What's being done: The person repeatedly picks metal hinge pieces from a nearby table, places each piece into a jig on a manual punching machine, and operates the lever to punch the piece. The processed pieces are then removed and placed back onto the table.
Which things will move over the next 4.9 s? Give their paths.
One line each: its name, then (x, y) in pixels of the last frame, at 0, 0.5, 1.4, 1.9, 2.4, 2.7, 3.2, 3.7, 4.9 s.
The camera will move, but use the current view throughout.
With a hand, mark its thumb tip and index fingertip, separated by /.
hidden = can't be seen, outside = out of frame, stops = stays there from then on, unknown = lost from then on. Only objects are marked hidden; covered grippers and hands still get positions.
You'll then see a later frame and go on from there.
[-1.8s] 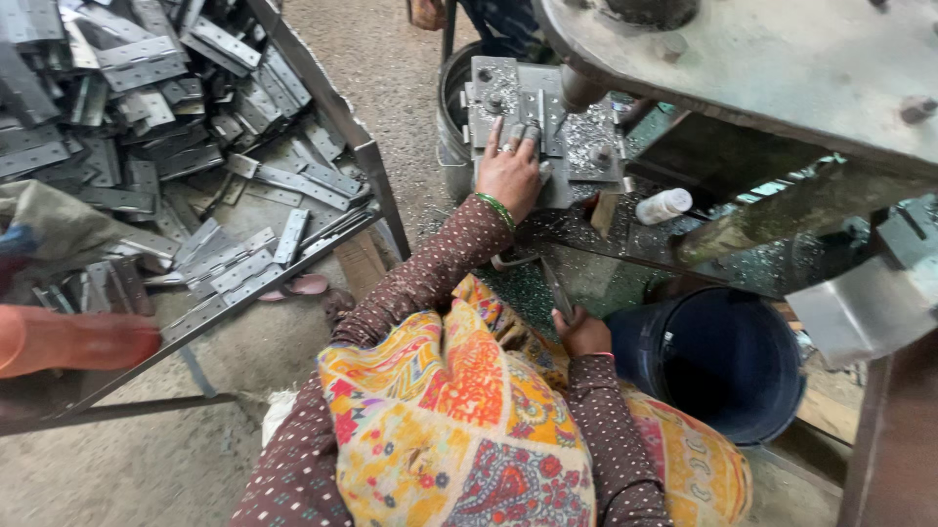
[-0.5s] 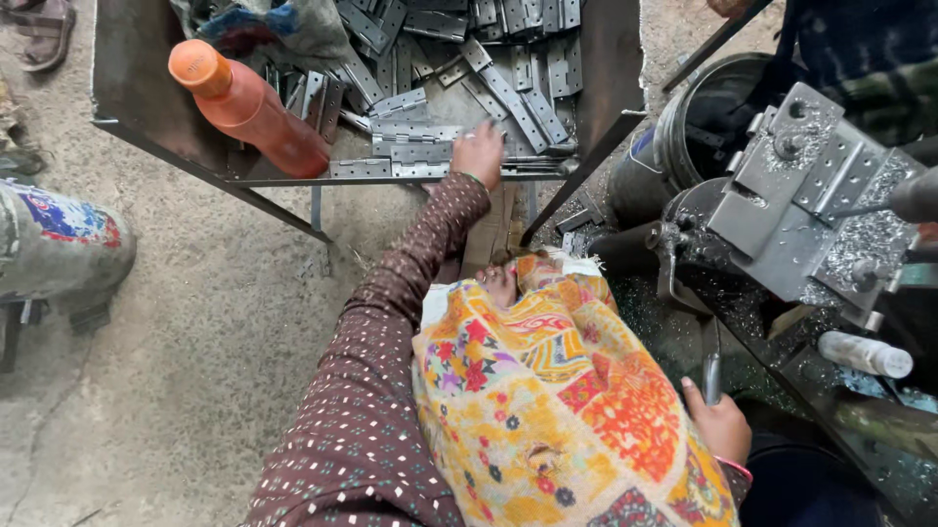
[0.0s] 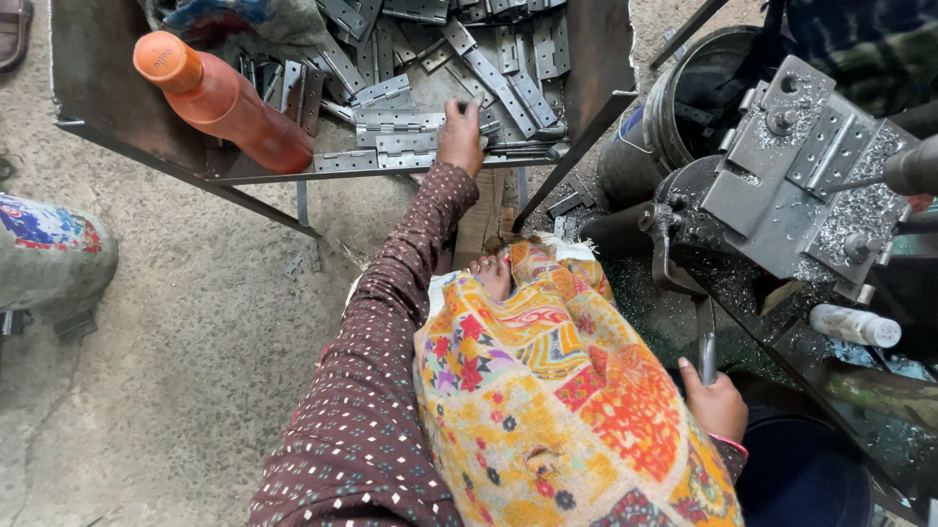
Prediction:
metal machine lever: (705, 329) (710, 341) (697, 342) (694, 337) (689, 333) (674, 337) (678, 336) (680, 332) (695, 330)
steel hinge: (478, 132) (501, 115) (784, 246) (786, 217) (785, 222) (799, 216) (803, 196) (795, 193) (825, 163)
left hand: (467, 146)/(474, 107) (480, 114)/(477, 112) (746, 283)/(768, 238) (755, 250)/(754, 220) (765, 262)/(759, 226) (760, 256)/(765, 224) (765, 224)/(775, 203) (755, 230)/(754, 221) (770, 205)/(765, 202)
right hand: (683, 361)/(695, 389) (686, 368)/(694, 398) (680, 365)/(693, 386) (676, 366)/(690, 385) (667, 364)/(682, 384) (651, 357)/(661, 371) (666, 358)/(672, 379) (661, 367)/(673, 386) (676, 361)/(686, 378)

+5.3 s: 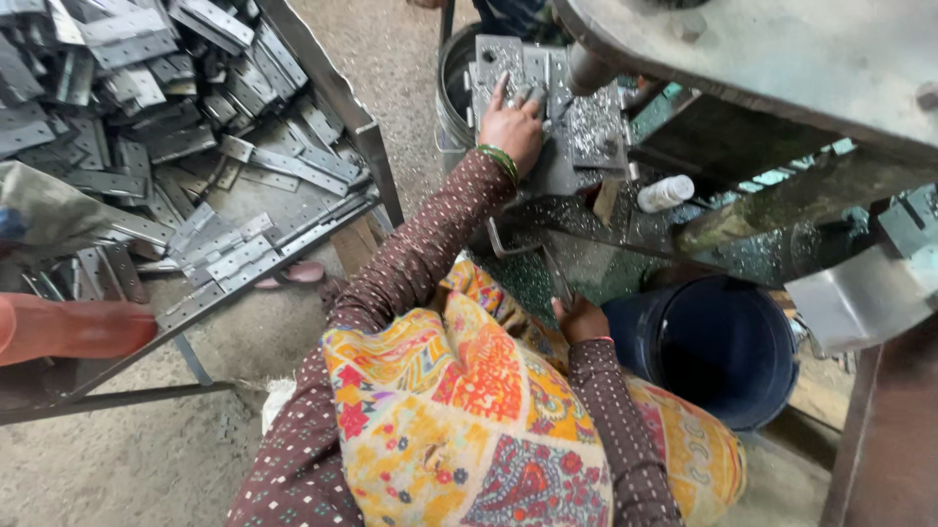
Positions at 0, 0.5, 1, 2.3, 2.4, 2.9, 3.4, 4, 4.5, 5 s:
metal machine lever: (557, 275) (569, 263) (567, 265) (564, 258) (563, 262) (568, 261) (553, 270) (552, 275) (575, 262) (571, 257)
steel hinge: (547, 82) (564, 189) (536, 136) (550, 125) (552, 122) (553, 113) (550, 103) (545, 90) (552, 94) (552, 94)
steel hinge: (191, 230) (191, 230) (191, 230) (191, 230) (191, 230) (191, 230) (191, 230) (191, 230) (191, 230) (200, 205)
left hand: (540, 131)/(533, 135) (554, 216)/(560, 196) (549, 172)/(554, 151) (542, 159)/(538, 145) (543, 153)/(538, 147) (541, 146)/(547, 137) (548, 151)/(540, 152) (540, 146)/(540, 142) (307, 215)/(289, 195) (206, 230)/(224, 206)
right hand: (553, 299)/(570, 303) (565, 295)/(593, 307) (567, 295)/(592, 308) (570, 297)/(589, 305) (566, 293)/(584, 302) (571, 292)/(591, 303) (554, 293)/(572, 301) (550, 301)/(568, 307) (570, 299)/(601, 313) (572, 297)/(603, 317)

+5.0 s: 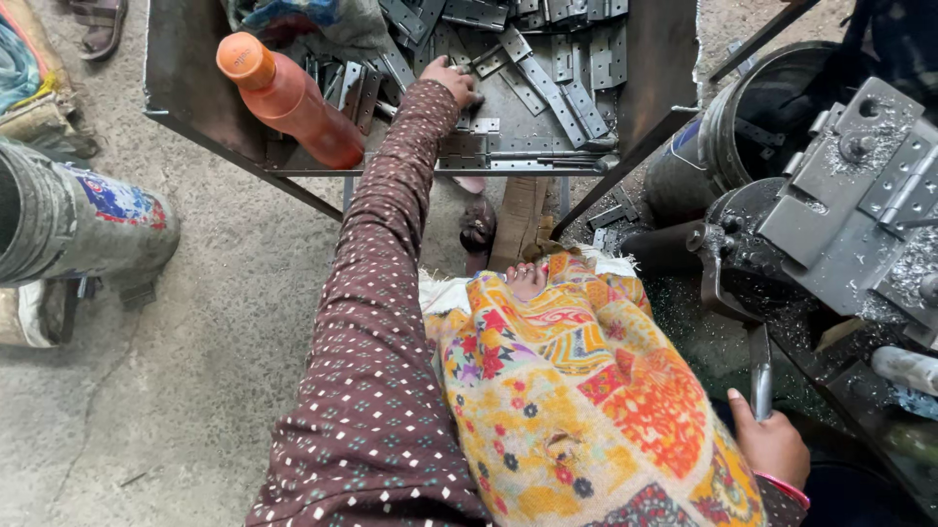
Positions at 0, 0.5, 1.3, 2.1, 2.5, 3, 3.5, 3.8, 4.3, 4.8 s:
metal machine lever: (759, 356) (752, 362) (740, 367) (812, 415) (787, 390) (764, 368) (727, 363) (702, 363) (712, 367) (728, 360)
steel hinge: (457, 88) (455, 55) (738, 179) (908, 290) (908, 290) (865, 269) (857, 256) (853, 256) (872, 247) (895, 215)
left hand: (447, 112)/(471, 98) (463, 83)/(470, 79) (694, 197)/(703, 181) (773, 378)/(828, 394) (765, 425)/(813, 445) (818, 305)/(839, 259) (809, 281)/(820, 253) (805, 282)/(821, 255) (820, 273)/(817, 256) (833, 246)/(834, 234)
right hand: (732, 393)/(747, 433) (726, 398)/(745, 435) (717, 392)/(730, 422) (835, 430)/(868, 408) (842, 445)/(843, 425) (746, 394)/(771, 411) (708, 382)/(719, 395) (690, 379)/(704, 391) (692, 382)/(703, 395) (704, 381)/(718, 393)

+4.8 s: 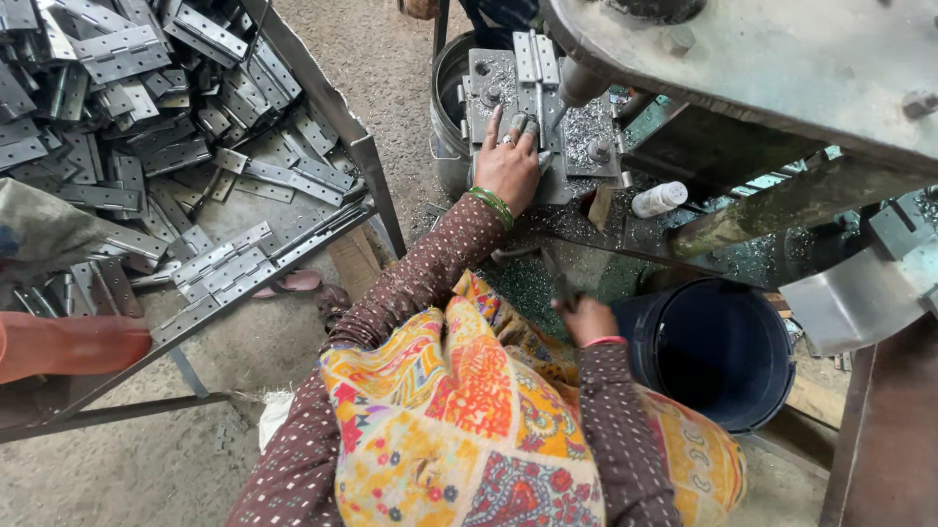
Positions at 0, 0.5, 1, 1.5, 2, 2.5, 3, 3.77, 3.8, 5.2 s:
steel hinge: (541, 119) (539, 108) (541, 103) (569, 208) (540, 172) (546, 177) (548, 156) (551, 157) (552, 156) (541, 139)
left hand: (531, 160)/(528, 151) (538, 161)/(530, 156) (540, 150)/(531, 146) (559, 230)/(561, 214) (535, 185)/(525, 145) (554, 223)/(541, 175) (564, 190)/(538, 143) (539, 181)/(552, 154) (534, 183)/(548, 159) (543, 175)/(532, 160)
right hand: (552, 303)/(571, 303) (565, 302)/(587, 306) (555, 306)/(573, 312) (563, 303)/(589, 310) (565, 300)/(590, 307) (562, 302)/(587, 306) stops

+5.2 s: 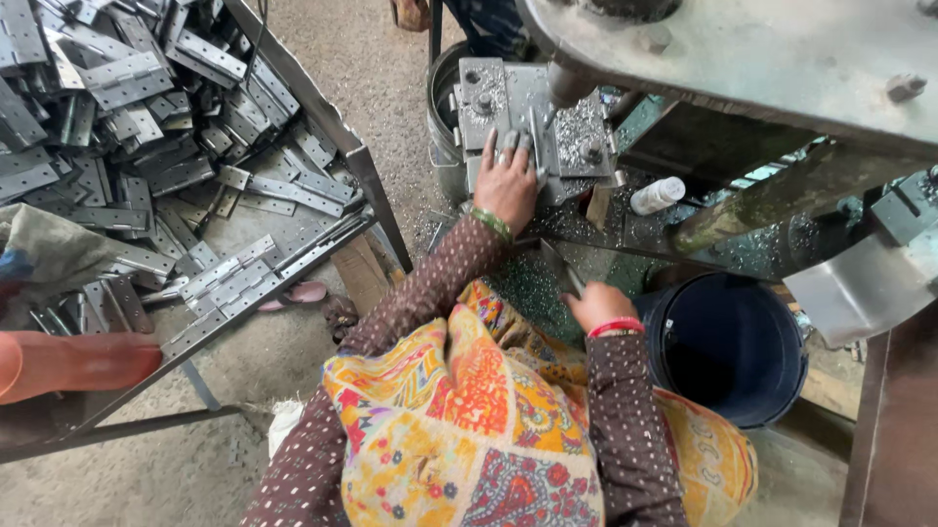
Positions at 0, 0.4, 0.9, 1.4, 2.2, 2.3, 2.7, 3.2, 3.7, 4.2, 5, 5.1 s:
metal machine lever: (561, 268) (552, 281) (549, 284) (562, 272) (574, 273) (571, 270) (566, 263) (567, 265) (566, 263) (568, 255) (556, 256) (555, 257)
steel hinge: (535, 141) (534, 134) (526, 121) (532, 104) (529, 90) stops
steel hinge: (232, 266) (232, 266) (232, 266) (232, 266) (232, 266) (232, 266) (232, 266) (230, 264) (198, 245) (405, 194) (542, 165) (539, 164)
left hand: (538, 176)/(526, 162) (531, 185)/(523, 167) (525, 166)/(518, 153) (528, 157)/(523, 145) (345, 256)/(343, 234) (271, 262)/(263, 244) (198, 291)/(179, 263) (195, 298)/(195, 281) (200, 267)/(189, 263) (369, 211)/(380, 184) (534, 195)/(526, 164) (536, 192)/(525, 163)
right hand: (564, 300)/(585, 304) (552, 306)/(568, 309) (548, 308)/(567, 312) (566, 305)/(584, 309) (569, 304)/(597, 317) (569, 304)/(598, 319) (568, 298)/(600, 313) (568, 297)/(599, 313) (567, 295)/(596, 307) (568, 281)/(593, 286) (557, 286)/(585, 292) (557, 287)/(585, 292)

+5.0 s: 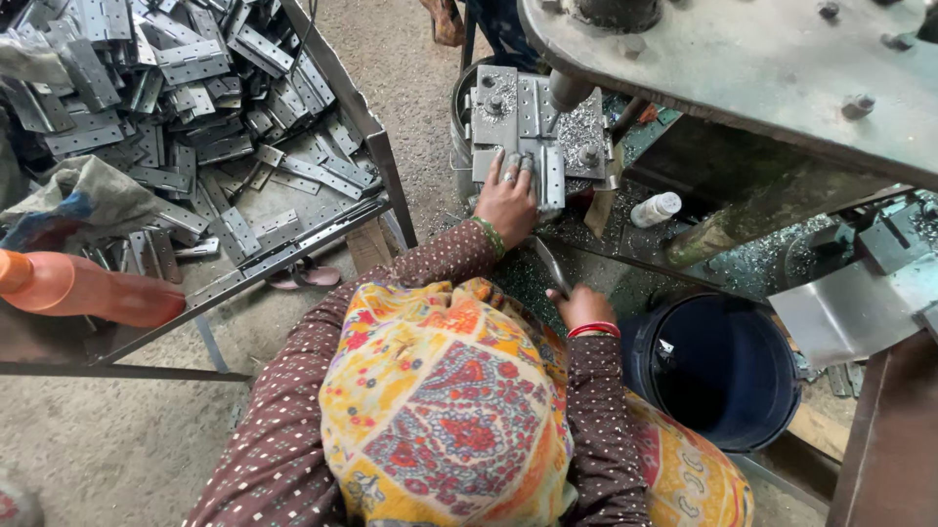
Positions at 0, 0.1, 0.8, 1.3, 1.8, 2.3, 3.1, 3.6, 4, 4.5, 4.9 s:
metal machine lever: (550, 265) (548, 265) (551, 260) (554, 263) (548, 278) (547, 283) (548, 279) (545, 285) (552, 275) stops
steel hinge: (542, 174) (539, 173) (536, 168) (536, 152) (537, 148) (537, 137) (541, 120) (537, 109) (537, 118) (541, 187) (529, 145)
left hand: (531, 200)/(526, 171) (532, 197)/(525, 170) (555, 201)/(530, 164) (544, 175)/(527, 164) (535, 179)/(525, 158) (531, 163)/(529, 151) (528, 164)/(526, 160) (523, 146)/(523, 149) (535, 158)/(525, 161) (541, 193)/(539, 181) (517, 168)/(517, 141)

